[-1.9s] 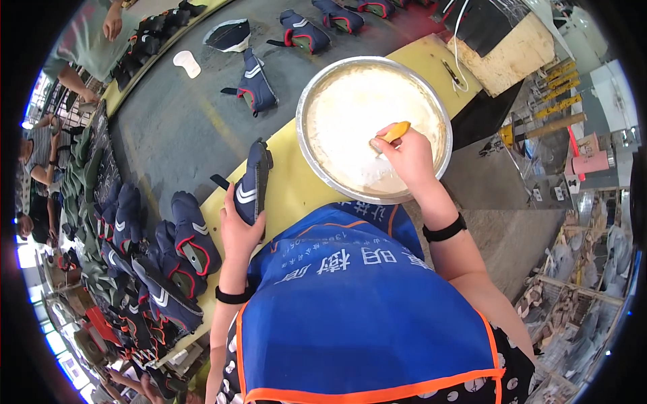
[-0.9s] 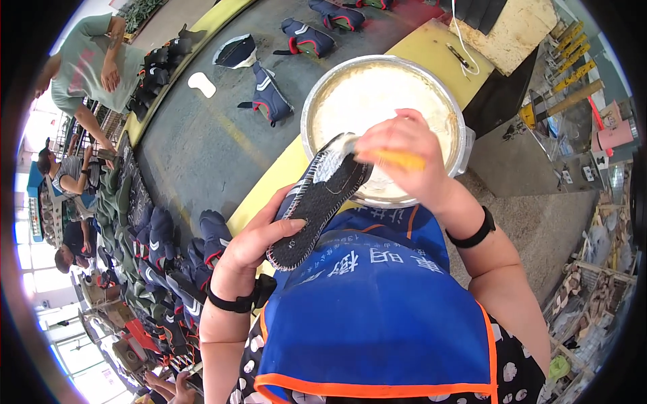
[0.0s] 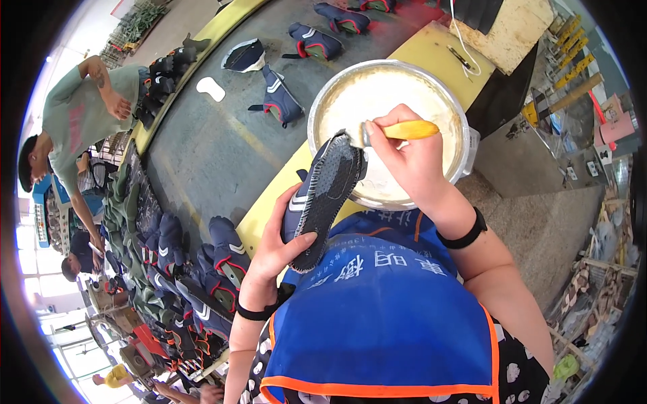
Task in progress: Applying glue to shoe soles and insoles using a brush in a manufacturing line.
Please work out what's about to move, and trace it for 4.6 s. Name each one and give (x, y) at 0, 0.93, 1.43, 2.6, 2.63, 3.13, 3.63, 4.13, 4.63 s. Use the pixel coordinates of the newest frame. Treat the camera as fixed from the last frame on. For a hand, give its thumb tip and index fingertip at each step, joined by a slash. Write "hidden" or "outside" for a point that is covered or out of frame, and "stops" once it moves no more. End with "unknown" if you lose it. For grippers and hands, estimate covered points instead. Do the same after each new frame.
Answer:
yellow-handled glue brush: (394, 131) (377, 147) (455, 100) (432, 88) (435, 88) (462, 101) (458, 112) (406, 124) (415, 127)
navy shoe with red trim: (323, 200) (313, 188) (251, 156) (255, 110) stops
navy shoe with red trim: hidden hidden hidden (185, 211) (183, 210) (276, 217) (281, 195) (284, 206) (323, 206)
left hand: (315, 236)/(302, 186) (312, 224)/(290, 176) (264, 176)/(239, 162) (178, 201)/(172, 198) (177, 197)/(170, 194) (255, 196)/(264, 179) (300, 219)/(271, 194) (287, 224)/(269, 196) (304, 229)/(313, 188)
right hand: (371, 128)/(383, 135) (352, 149)/(364, 154) (435, 94)/(438, 93) (425, 75)/(427, 81) (428, 77)/(430, 82) (452, 90)/(453, 96) (440, 105)/(441, 101) (393, 131)/(402, 125) (399, 131)/(403, 120)

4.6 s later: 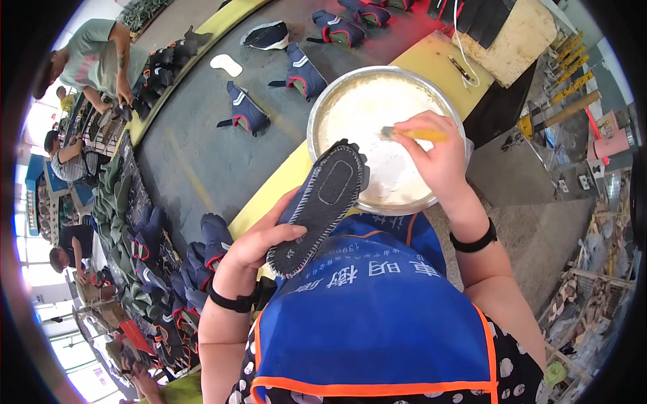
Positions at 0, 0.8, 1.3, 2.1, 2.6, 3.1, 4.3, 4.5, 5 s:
yellow-handled glue brush: (414, 133) (402, 140) (406, 132) (369, 189) (388, 120) (452, 112) (416, 134) (409, 143) (394, 134)
navy shoe with red trim: (319, 207) (326, 209) (326, 203) (308, 185) (312, 207) (229, 154) (231, 121) stops
navy shoe with red trim: (216, 240) (216, 240) (216, 240) (216, 240) (216, 240) (216, 240) (278, 213) (275, 223) (258, 211)
left hand: (300, 229)/(309, 188) (300, 234)/(319, 192) (310, 236)/(305, 177) (306, 219)/(291, 165) (290, 239)/(301, 185) (234, 156)/(233, 151) (295, 239)/(269, 223) (287, 237)/(258, 213) (260, 227)/(253, 205)
right hand: (399, 136)/(403, 126) (377, 149)/(384, 146) (379, 127)/(390, 135) (347, 183)/(359, 187) (353, 120)/(362, 118) (438, 108)/(440, 106) (403, 131)/(407, 128) (393, 141)/(397, 136) (381, 144)/(389, 137)

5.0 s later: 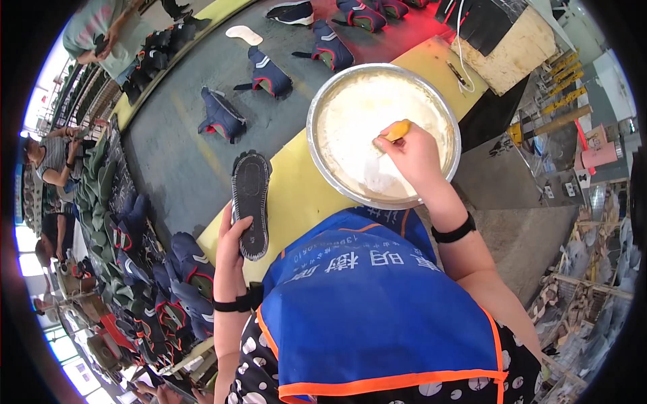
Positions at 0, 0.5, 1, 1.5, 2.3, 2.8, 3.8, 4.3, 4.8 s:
yellow-handled glue brush: (393, 133) (419, 130) (387, 140) (400, 134) (370, 179) (405, 118) (440, 100) (457, 106) (443, 79)
navy shoe with red trim: (251, 204) (305, 189) (316, 201) (311, 201) (310, 178) (316, 194) (213, 151) (215, 131) (216, 125)
navy shoe with red trim: hidden hidden hidden hidden hidden hidden hidden (140, 212) (142, 225)
left hand: (251, 221)/(244, 198) (286, 208)/(293, 178) (296, 211)/(311, 186) (289, 224)/(300, 187) (301, 205)/(287, 165) (293, 221)/(297, 177) (207, 157)/(222, 153) (218, 135)/(203, 136) (138, 223)/(137, 225)
right hand: (380, 142)/(388, 136) (409, 132)/(415, 127) (370, 152)/(371, 146) (375, 135)/(382, 135) (348, 173)/(360, 180) (377, 114)/(389, 117) (421, 103)/(424, 97) (442, 105)/(441, 99) (421, 84)/(427, 77)

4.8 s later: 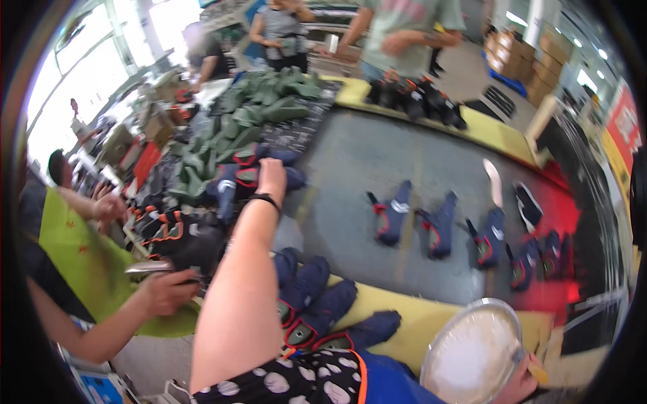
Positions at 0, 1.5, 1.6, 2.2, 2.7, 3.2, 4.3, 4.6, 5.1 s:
yellow-handled glue brush: (532, 368) (496, 379) (494, 377) (487, 385) (483, 393) (489, 390) (501, 379) (492, 377) (507, 387)
navy shoe with red trim: (278, 178) (374, 222) (378, 231) (422, 376) (431, 385) (427, 384) (429, 376) (429, 368) (373, 211)
left hand: (276, 170)/(273, 168) (360, 213)/(372, 229) (361, 220)/(377, 234) (406, 373)/(422, 350) (419, 379)/(427, 364) (406, 381)/(426, 357) (398, 377)/(436, 342) (400, 371)/(429, 336) (375, 203)/(376, 203)
right hand: (523, 360)/(529, 357) (490, 374)/(496, 370) (488, 372)/(494, 369) (480, 380)/(486, 379) (470, 392)/(475, 391) (487, 380)/(486, 386) (499, 370)/(495, 377) (488, 369)/(485, 378) (510, 378)/(507, 383)

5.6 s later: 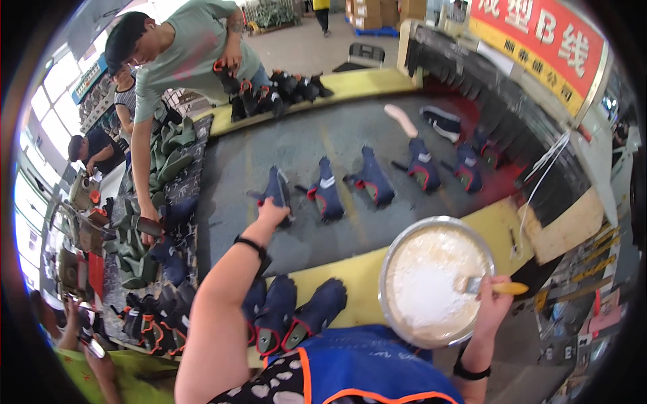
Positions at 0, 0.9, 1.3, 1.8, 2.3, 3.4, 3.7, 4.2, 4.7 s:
yellow-handled glue brush: (491, 287) (480, 293) (467, 294) (444, 284) (450, 325) (461, 298) (431, 321) (459, 293) (463, 296)
navy shoe with red trim: (276, 195) (297, 197) stops
navy shoe with red trim: (317, 312) (326, 298) (323, 293) (352, 311) (382, 323) (377, 324) (379, 312) (382, 326) (376, 331)
left hand: (288, 209)/(269, 196) (330, 304)/(295, 270) (323, 305)/(314, 284) (330, 329)/(339, 298) (364, 329)/(374, 304) (350, 336)/(365, 301) (357, 329)/(364, 290) (353, 340)/(369, 300) (347, 330)/(366, 313)
right hand: (486, 278)/(487, 284) (473, 286)/(477, 290) (459, 288)/(464, 287) (437, 286)/(446, 283) (437, 321)/(443, 317) (445, 290)/(448, 296) (423, 309)/(426, 317) (447, 282)/(452, 288) (443, 296)/(448, 292)

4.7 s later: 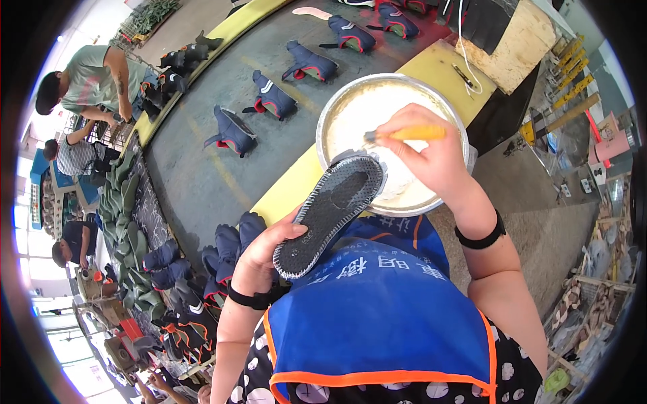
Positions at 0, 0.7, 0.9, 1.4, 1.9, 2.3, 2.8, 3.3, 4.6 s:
yellow-handled glue brush: (406, 133) (414, 138) (455, 123) (462, 113) (454, 114) (442, 126) (447, 132) (422, 128) (405, 159)
navy shoe with red trim: (329, 214) (315, 204) (243, 173) (216, 162) (215, 155) stops
navy shoe with red trim: (252, 230) (252, 230) (252, 230) (252, 230) (260, 248) (311, 221) (265, 231) (262, 225) (336, 213)
left hand: (301, 228)/(326, 203) (290, 223)/(305, 190) (232, 184)/(259, 179) (229, 166)/(204, 168) (283, 250)/(255, 248) (320, 237)/(296, 221) (295, 253)/(253, 224) (269, 245)/(254, 221) (310, 224)/(333, 200)
right hand: (382, 143)/(385, 135) (392, 141)/(402, 146) (439, 119)/(444, 124) (450, 107)/(454, 113) (444, 108)/(449, 115) (433, 117)/(440, 124) (437, 125)/(442, 129) (410, 130)/(416, 124) (384, 161)/(388, 153)

